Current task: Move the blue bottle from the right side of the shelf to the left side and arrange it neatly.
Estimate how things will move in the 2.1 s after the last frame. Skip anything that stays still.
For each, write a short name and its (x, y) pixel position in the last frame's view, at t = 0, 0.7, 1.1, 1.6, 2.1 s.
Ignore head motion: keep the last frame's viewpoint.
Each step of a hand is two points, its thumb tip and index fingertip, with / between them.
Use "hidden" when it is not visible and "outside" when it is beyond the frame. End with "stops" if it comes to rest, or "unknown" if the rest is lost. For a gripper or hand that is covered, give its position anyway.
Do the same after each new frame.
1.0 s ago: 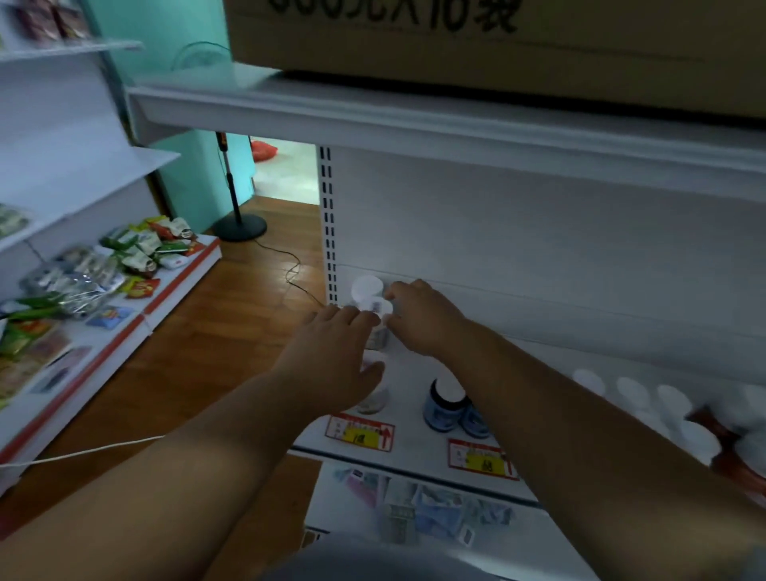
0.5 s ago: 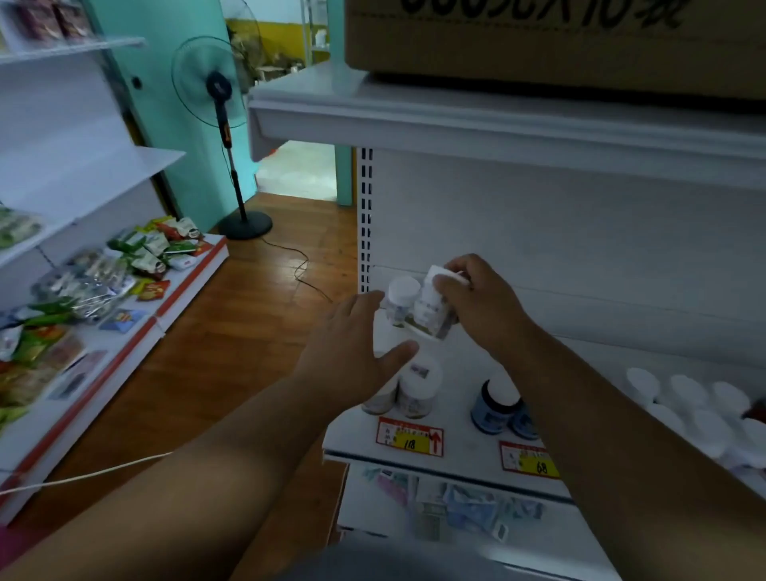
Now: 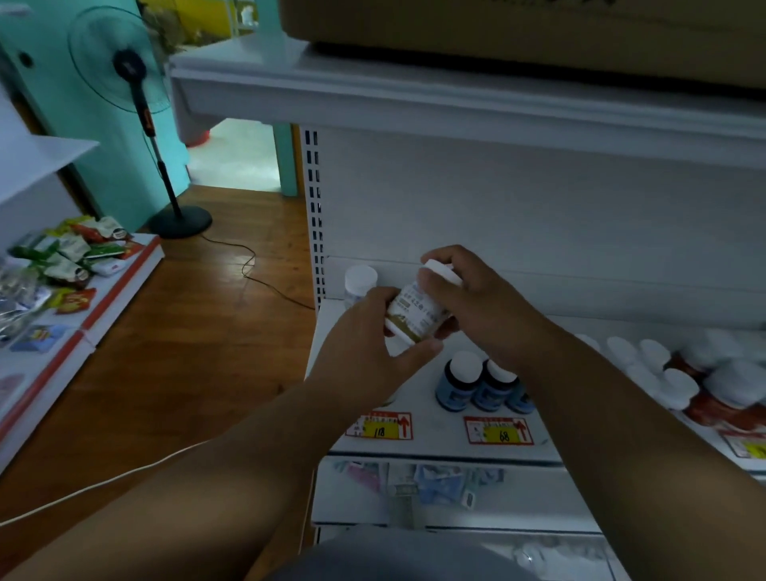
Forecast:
white bottle with gold-trimmed label: (420, 304) (406, 365) (403, 371) stops
small white capped bottle: (360, 286) (360, 286) (360, 286) (354, 294) (341, 313)
left hand: (441, 344)/(413, 302) (383, 386)/(373, 330) (385, 385)/(373, 329) (345, 386)/(349, 362) (324, 393)/(346, 362)
right hand: (423, 272)/(417, 263) (408, 373)/(396, 338) (386, 389)/(386, 333) (356, 300)/(358, 278) (342, 317)/(335, 292)

